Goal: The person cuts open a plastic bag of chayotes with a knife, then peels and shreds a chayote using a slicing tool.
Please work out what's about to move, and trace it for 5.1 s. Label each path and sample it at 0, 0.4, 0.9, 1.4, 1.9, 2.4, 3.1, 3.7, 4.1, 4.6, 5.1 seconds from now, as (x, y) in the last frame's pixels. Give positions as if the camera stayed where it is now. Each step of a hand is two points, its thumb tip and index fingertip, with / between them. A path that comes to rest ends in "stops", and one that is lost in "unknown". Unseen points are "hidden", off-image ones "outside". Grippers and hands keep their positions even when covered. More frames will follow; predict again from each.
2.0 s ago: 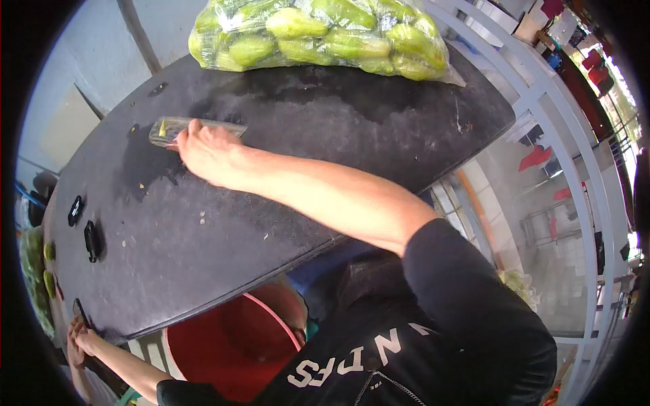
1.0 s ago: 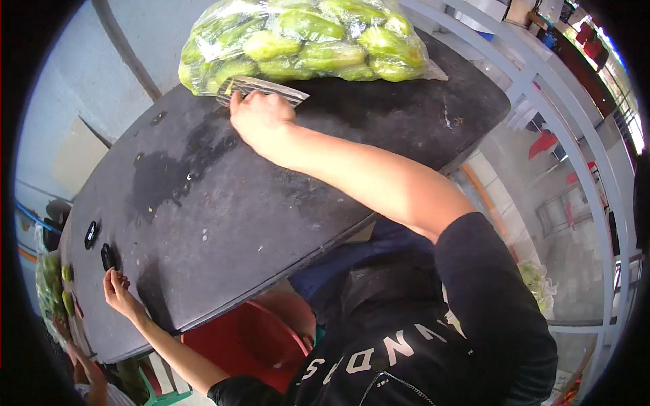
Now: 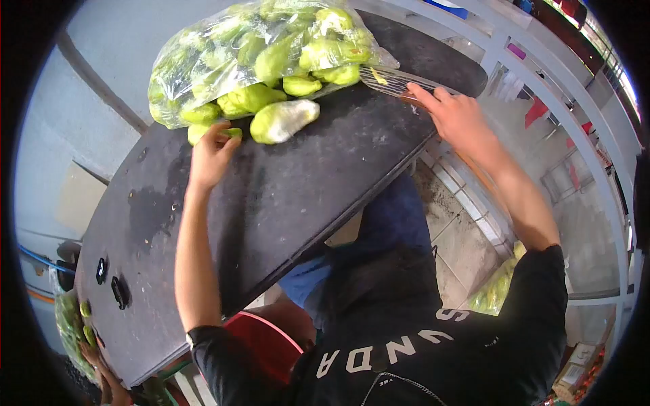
striped cleaver knife: (404, 86) (407, 128) (407, 141) (405, 152) (298, 143) (192, 207) (229, 213) (186, 248) (188, 240) (249, 183) (304, 165)
chayote with white patch: (283, 120) (316, 142) (289, 141) (265, 156) (191, 177) (196, 173) (200, 188) (174, 200) (175, 197) (136, 210) (130, 221)
green chayote: (206, 133) (179, 139) stops
left hand: (235, 139)/(222, 127) (320, 166)/(293, 124) (290, 166)/(267, 128) (264, 163)/(253, 158) (169, 190)/(190, 173) (185, 209)/(202, 192) (199, 209)/(210, 198) (178, 224)/(179, 207) (177, 220)/(176, 203) (123, 217)/(139, 206) (129, 222)/(118, 224)
right hand: (435, 110)/(411, 85) (430, 156)/(420, 128) (433, 171)/(426, 141) (432, 178)/(429, 165) (325, 164)/(335, 155) (223, 209)/(224, 199) (258, 219)/(266, 214) (213, 242)/(210, 241) (215, 237)/(211, 235) (271, 196)/(276, 189) (331, 170)/(332, 168)

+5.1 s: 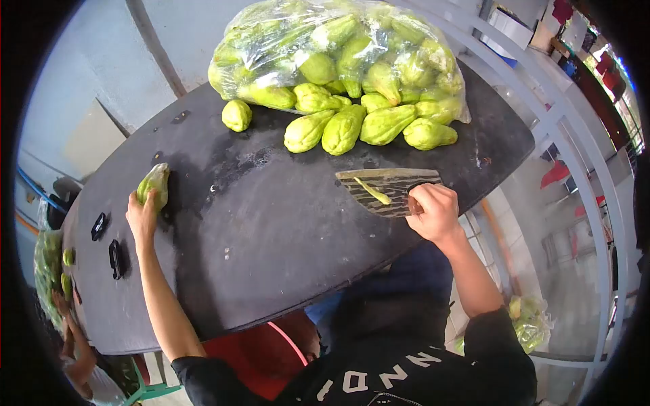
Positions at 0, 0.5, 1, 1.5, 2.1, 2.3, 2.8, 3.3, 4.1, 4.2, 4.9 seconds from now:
striped cleaver knife: (388, 191) (387, 192) (329, 202) (269, 214) (323, 129) (403, 105) (353, 205) (305, 239) (354, 145) (331, 145) (297, 222)
green chayote: (237, 115) (238, 107) (232, 189) (239, 201) (202, 173) (200, 182) (314, 189) (285, 190) (252, 170) (269, 174) (284, 176)
left hand: (152, 188)/(137, 185) (255, 111)/(227, 104) (237, 193)/(237, 167) (252, 229)/(235, 179) (172, 178)/(209, 158) (184, 179)/(205, 155) (324, 205)/(315, 166) (306, 196)/(287, 168) (277, 198)/(250, 156) (295, 203)/(278, 170) (287, 189)/(288, 167)
right hand: (411, 203)/(417, 203) (409, 202)/(414, 202) (356, 218)/(365, 218) (305, 222)/(314, 222) (336, 164)/(353, 173) (387, 151)/(398, 176) (384, 215)/(393, 216) (342, 241)/(353, 242) (366, 171)/(383, 172) (361, 174)/(377, 172) (331, 224)/(337, 222)

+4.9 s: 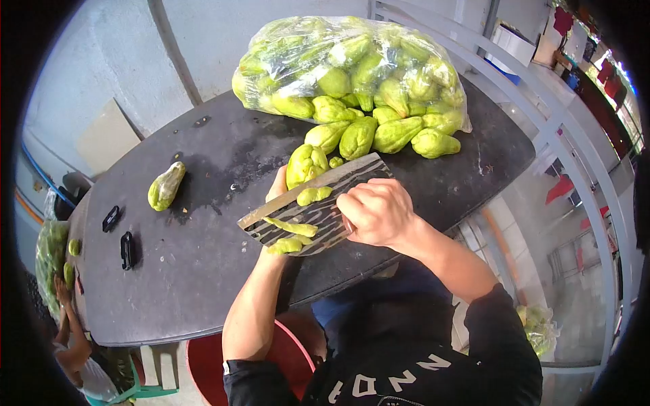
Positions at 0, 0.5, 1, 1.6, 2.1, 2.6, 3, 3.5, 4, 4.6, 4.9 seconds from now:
striped cleaver knife: (317, 210) (360, 135) (333, 150) (330, 160) (351, 157) (337, 199) (308, 218) (332, 210) (339, 209) (336, 205) (343, 191)
green chayote: (307, 171) (306, 174) (289, 179) (289, 150) (293, 163) (296, 177) (285, 183) (292, 183) (296, 181) (305, 183) (309, 197)
left hand: (309, 182)/(310, 163) (331, 190)/(308, 169) (261, 159)/(289, 152) (266, 146)/(288, 138) (301, 178)/(313, 173) (272, 166)/(306, 163) (257, 176)/(299, 171) (263, 175)/(300, 170) (270, 173)/(304, 168) (275, 174)/(296, 160) (282, 177)/(301, 156)
right hand: (347, 214)/(353, 210) (382, 157)/(398, 159) (358, 172)/(373, 170) (359, 157)/(363, 152) (369, 169)/(380, 159) (363, 198)/(370, 198) (335, 222)/(341, 222) (359, 217)/(364, 216) (368, 220)/(376, 219) (367, 217)/(377, 214) (366, 207)/(380, 204)

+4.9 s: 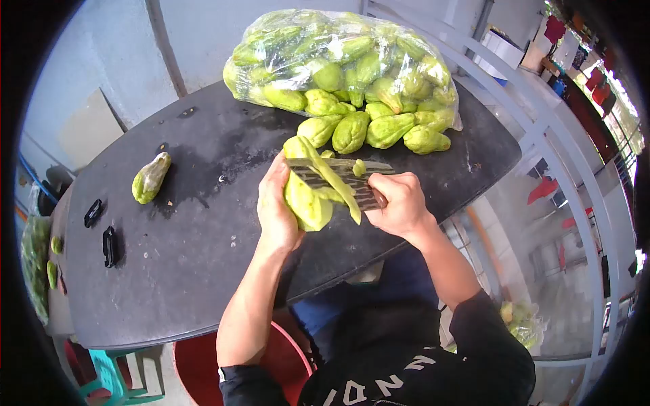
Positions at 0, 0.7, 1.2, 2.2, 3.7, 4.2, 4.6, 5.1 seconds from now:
striped cleaver knife: (340, 182) (316, 129) (294, 211) (315, 209) (334, 164) (321, 194) (303, 214) (312, 212)
green chayote: (307, 188) (257, 174) (271, 173) (282, 173) (306, 191) (279, 171) stops
left hand: (281, 165)/(299, 145) (230, 159)/(260, 143) (242, 162)/(283, 155) (253, 160)/(290, 153) (280, 170)/(305, 151) (253, 160)/(286, 153) (250, 164)/(286, 157) (255, 162)/(286, 150)
right hand: (363, 199)/(378, 196) (343, 157)/(354, 156) (325, 214)/(336, 214) (350, 215)/(361, 213) (358, 187)/(370, 183) (350, 203)/(362, 202) (333, 214)/(345, 215) (346, 217)/(358, 215)

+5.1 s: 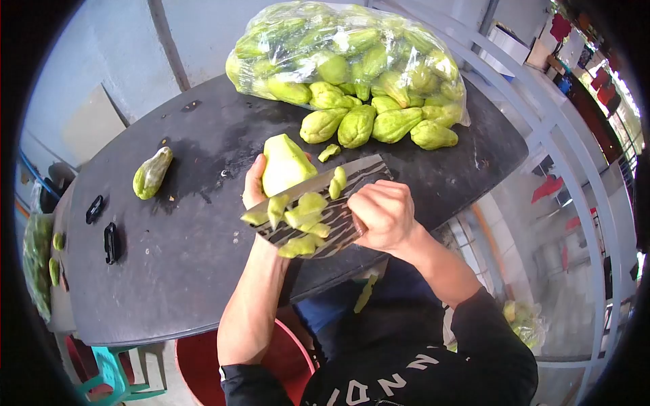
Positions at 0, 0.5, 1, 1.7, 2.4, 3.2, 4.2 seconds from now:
striped cleaver knife: (317, 209) (333, 194) (341, 170) (334, 170) (323, 192) (318, 206) (329, 178)
green chayote: (286, 168) (293, 176) (295, 182) (300, 188) (279, 167) (282, 169) (293, 185)
right hand: (352, 214)/(365, 213) (368, 203)/(381, 202) (362, 187)/(375, 187) (358, 187)/(367, 183) (353, 198)/(365, 199) (352, 212)/(367, 212) (348, 195)/(360, 194)

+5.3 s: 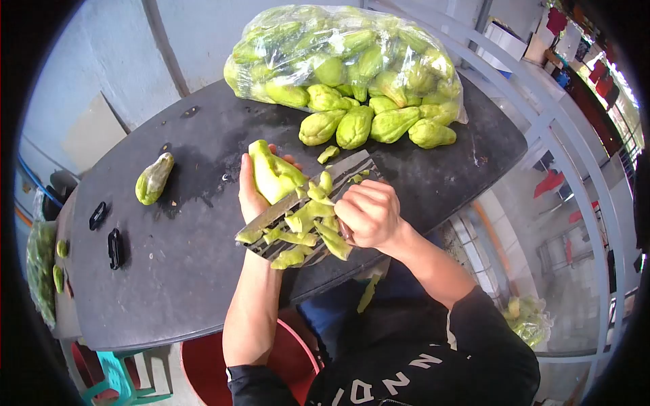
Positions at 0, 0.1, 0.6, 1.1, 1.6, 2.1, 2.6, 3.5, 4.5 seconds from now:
striped cleaver knife: (310, 215) (309, 218) (323, 194) (318, 206) (330, 189) (339, 164) (334, 161) (324, 198) (323, 180)
green chayote: (276, 177) (275, 175) (274, 171) (278, 172) (288, 180) (296, 187) (275, 178) (266, 178) (281, 187)
left hand: (239, 155)/(270, 147) (241, 156)/(272, 147) (245, 154)/(282, 154) (251, 154)/(288, 153) (261, 154)/(293, 145) (267, 153)/(301, 148) (242, 154)/(277, 141) (240, 158)/(267, 141) (250, 155)/(283, 138)
right hand: (339, 213)/(351, 214) (340, 217)/(353, 217) (355, 205)/(364, 204) (352, 212)/(363, 210) (362, 194)/(370, 198) (361, 174)/(372, 177) (363, 180)/(375, 177) (352, 214)/(364, 212) (346, 198)/(356, 192)

